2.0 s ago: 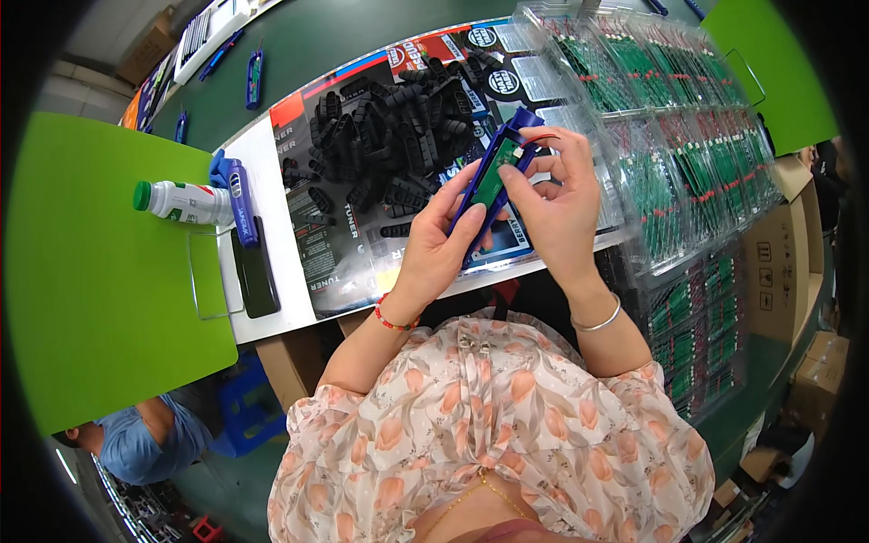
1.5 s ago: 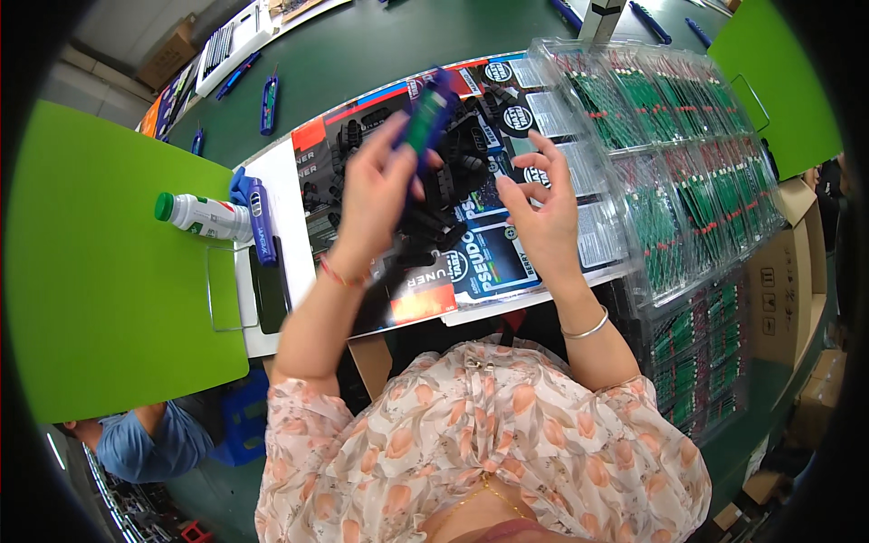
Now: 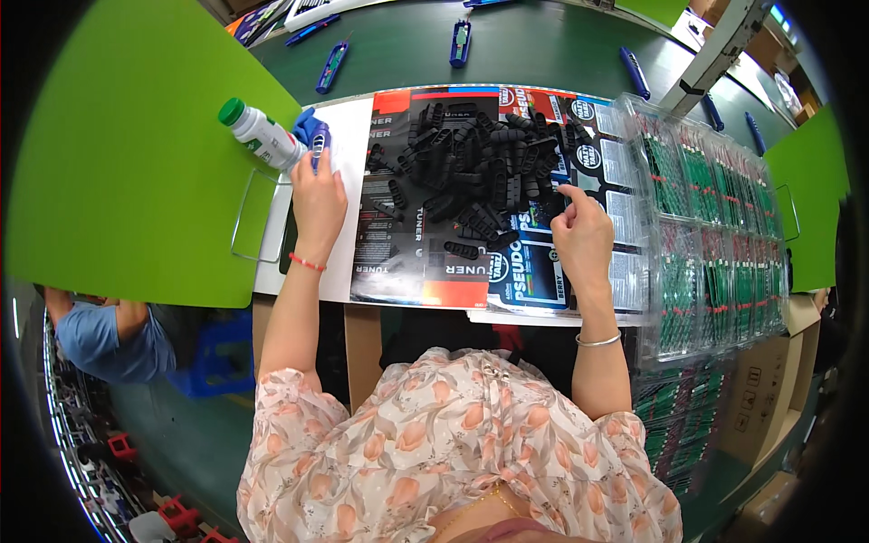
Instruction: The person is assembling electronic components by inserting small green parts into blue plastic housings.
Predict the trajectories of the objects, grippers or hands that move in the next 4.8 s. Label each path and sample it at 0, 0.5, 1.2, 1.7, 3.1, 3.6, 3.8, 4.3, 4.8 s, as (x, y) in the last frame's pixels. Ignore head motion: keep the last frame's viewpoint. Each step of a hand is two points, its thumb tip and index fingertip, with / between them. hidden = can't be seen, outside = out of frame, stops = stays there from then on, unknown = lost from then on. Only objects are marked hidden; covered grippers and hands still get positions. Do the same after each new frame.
blue plastic housing: (318, 143) (390, 159) (540, 237) (558, 244) (531, 215) (531, 218) (535, 223) (531, 185) (438, 32)
green circuit board: hidden hidden hidden hidden (542, 225) (539, 225) (537, 225) (534, 181) (441, 26)
black rubber button insert: (559, 204) (570, 223) (549, 213) (563, 227) (542, 198) (540, 199) hidden hidden hidden
left hand: (335, 175)/(329, 152) (389, 182)/(382, 139) (516, 232)/(529, 208) (531, 234)/(544, 210) (507, 211)/(530, 189) (511, 214)/(528, 191) (515, 225)/(529, 198) (505, 199)/(510, 166) (425, 39)/(426, 31)
right hand: (565, 216)/(565, 196) (578, 226)/(578, 207) (560, 223)/(564, 207) (582, 227)/(586, 217) (569, 210)/(574, 186) (561, 211)/(566, 187) (556, 213)/(566, 187) (550, 195)/(595, 156) (548, 188)/(562, 177)

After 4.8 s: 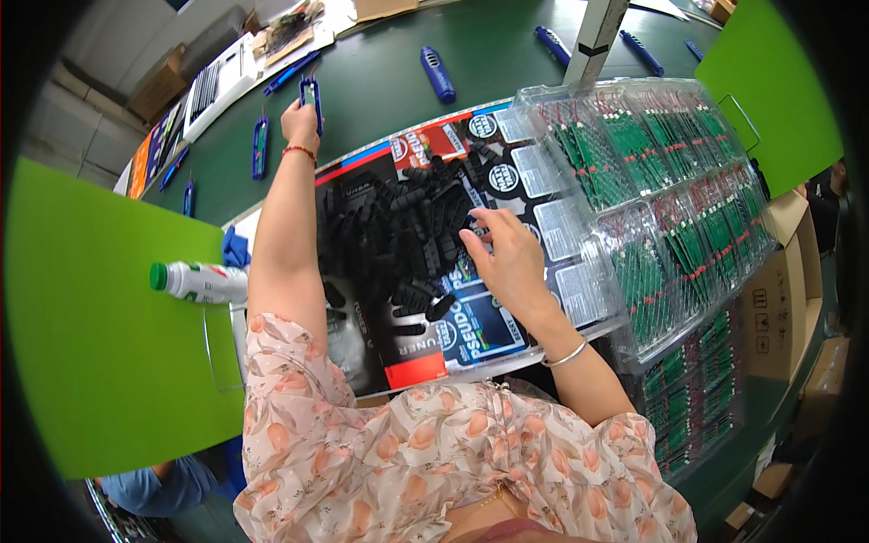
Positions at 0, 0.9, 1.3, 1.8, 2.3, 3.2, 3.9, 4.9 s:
blue plastic housing: (311, 105) (224, 187) stops
blue plastic housing: (437, 73) (427, 66) (433, 244) (446, 290) (444, 292) (461, 290) (432, 280) (428, 287)
green circuit board: (310, 99) (223, 185) stops
green circuit board: hidden hidden hidden hidden hidden hidden (458, 292) (434, 303)
black rubber button insert: hidden (509, 214) (476, 204) (459, 240) (456, 242) (466, 251) (439, 247) (434, 256)
left hand: (308, 109)/(307, 99) (416, 89)/(403, 66) (417, 227)/(431, 192) (437, 271)/(443, 229) (436, 280)/(441, 239) (440, 281)/(452, 239) (414, 279)/(425, 238) (409, 290)/(421, 246)
right hand: (467, 234)/(479, 214) (505, 220)/(513, 200) (479, 209)/(487, 188) (462, 236)/(469, 222) (459, 247)/(467, 221) (592, 135)/(597, 124) (487, 255)/(499, 216) (456, 276)/(464, 242)

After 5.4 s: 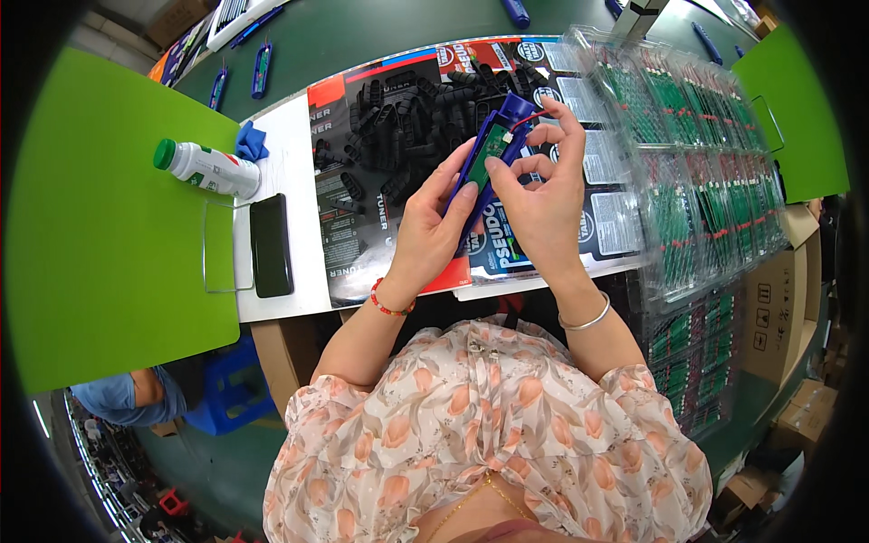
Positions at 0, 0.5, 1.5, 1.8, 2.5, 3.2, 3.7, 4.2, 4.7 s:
blue plastic housing: (486, 163) (435, 94) (329, 32) stops
blue plastic housing: (515, 11) (515, 11) (515, 11) outside (511, 156) (508, 173) (511, 154) (497, 153) (472, 154)
green circuit board: (486, 162) (438, 90) (329, 31) stops
black rubber button insert: hidden hidden hidden (547, 160) (529, 136) (514, 145) (506, 129) (495, 135) (478, 135)
left hand: (476, 190)/(472, 142) (429, 110)/(421, 77) outside (461, 6)/outside (472, 152)/(488, 130) (475, 174)/(489, 147) (472, 156)/(486, 130) (463, 154)/(478, 128) (445, 158)/(463, 132)
right hand: (496, 163)/(537, 105) (505, 145)/(528, 108) (507, 171)/(505, 148) (545, 173)/(546, 154) (540, 127)/(539, 111) (516, 150)/(543, 100) (508, 137)/(544, 69) (615, 69)/(625, 57) (631, 39)/(648, 9)

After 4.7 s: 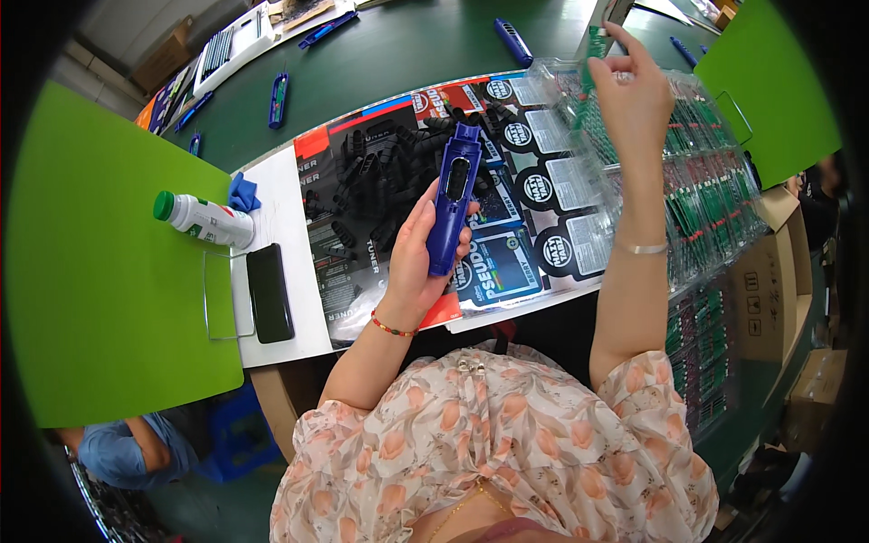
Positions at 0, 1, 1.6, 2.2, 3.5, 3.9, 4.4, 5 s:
blue plastic housing: (454, 198) (444, 200) (450, 202) (447, 191) (341, 72) (316, 88) stops
blue plastic housing: (513, 41) (513, 41) (513, 41) (513, 41) (513, 41) (446, 10) (470, 52) (510, 220)
green circuit board: (588, 75) (454, 211) (452, 208) (447, 186) (342, 67) (316, 87) stops
black rubber button insert: hidden hidden hidden hidden hidden (523, 191) (516, 148) (501, 188)
left hand: (429, 202)/(444, 176) (423, 203)/(439, 174) (428, 207)/(440, 178) (440, 210)/(436, 176) (326, 86)/(322, 81) (455, 57)/(436, 41) (428, 99)/(442, 87) (463, 204)/(478, 181)
right hand: (592, 70)/(606, 37) (483, 188)/(488, 150) (476, 192)/(478, 157) (478, 191)/(519, 132) (497, 185)/(498, 176) (524, 197)/(522, 180) (527, 145)/(532, 130) (507, 188)/(514, 166)

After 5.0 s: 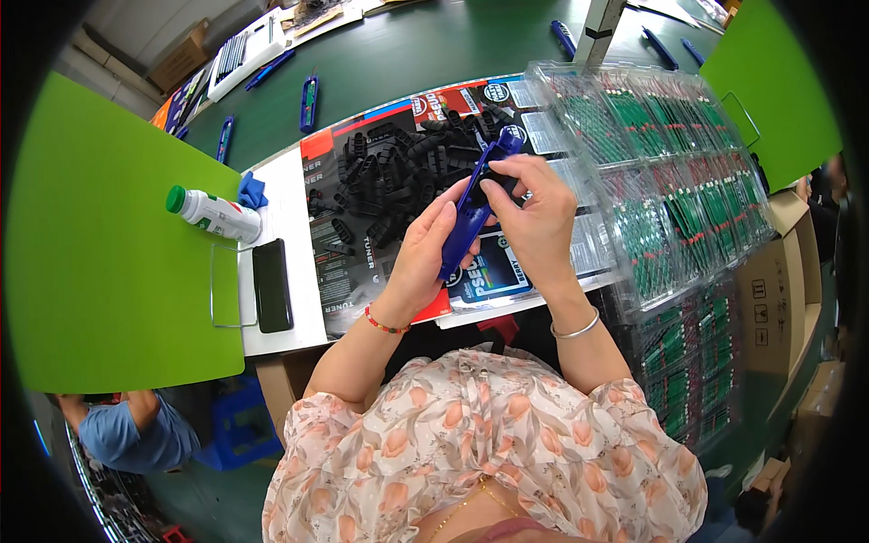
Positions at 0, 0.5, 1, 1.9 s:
blue plastic housing: (471, 210) (479, 210) (506, 220) (498, 225)
black rubber button insert: (486, 186) (475, 188) (496, 199) (503, 204)
left hand: (449, 202)/(467, 180) (449, 214)/(461, 187) (465, 216)/(483, 195) (469, 219)/(493, 203)
right hand: (492, 186)/(498, 165) (483, 191)/(513, 133) (686, 182)/(686, 173) (716, 185)/(722, 160)

